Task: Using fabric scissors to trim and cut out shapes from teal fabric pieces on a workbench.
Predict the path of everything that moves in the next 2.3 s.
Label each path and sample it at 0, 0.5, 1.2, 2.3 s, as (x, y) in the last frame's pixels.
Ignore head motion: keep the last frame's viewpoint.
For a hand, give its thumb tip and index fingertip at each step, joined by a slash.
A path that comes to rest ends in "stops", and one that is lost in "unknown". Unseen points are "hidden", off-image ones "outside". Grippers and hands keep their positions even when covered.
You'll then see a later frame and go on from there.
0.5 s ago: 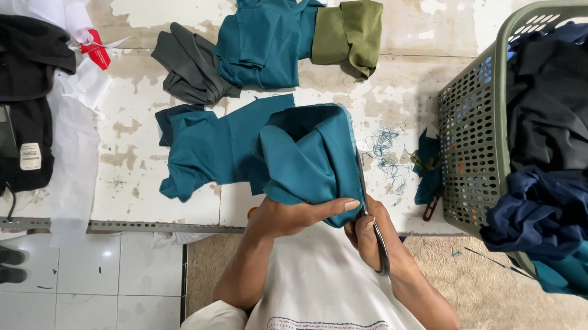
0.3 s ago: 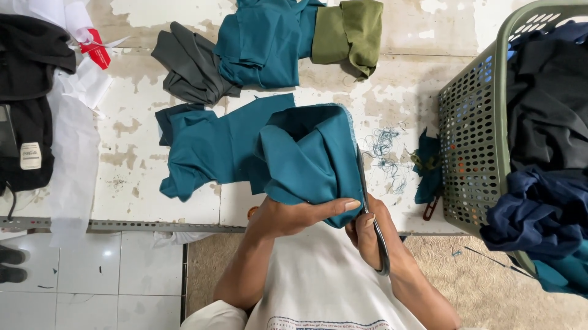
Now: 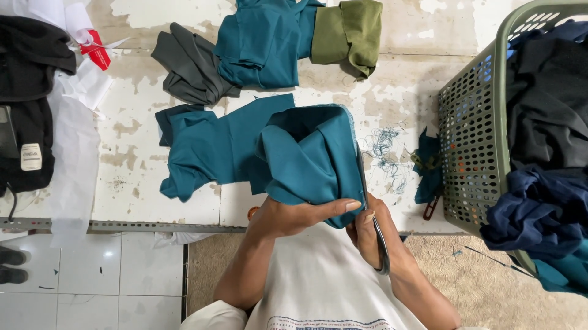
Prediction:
right hand: (366, 205)/(351, 223) (372, 200)/(346, 224) (358, 196)/(349, 219) (379, 194)/(350, 213)

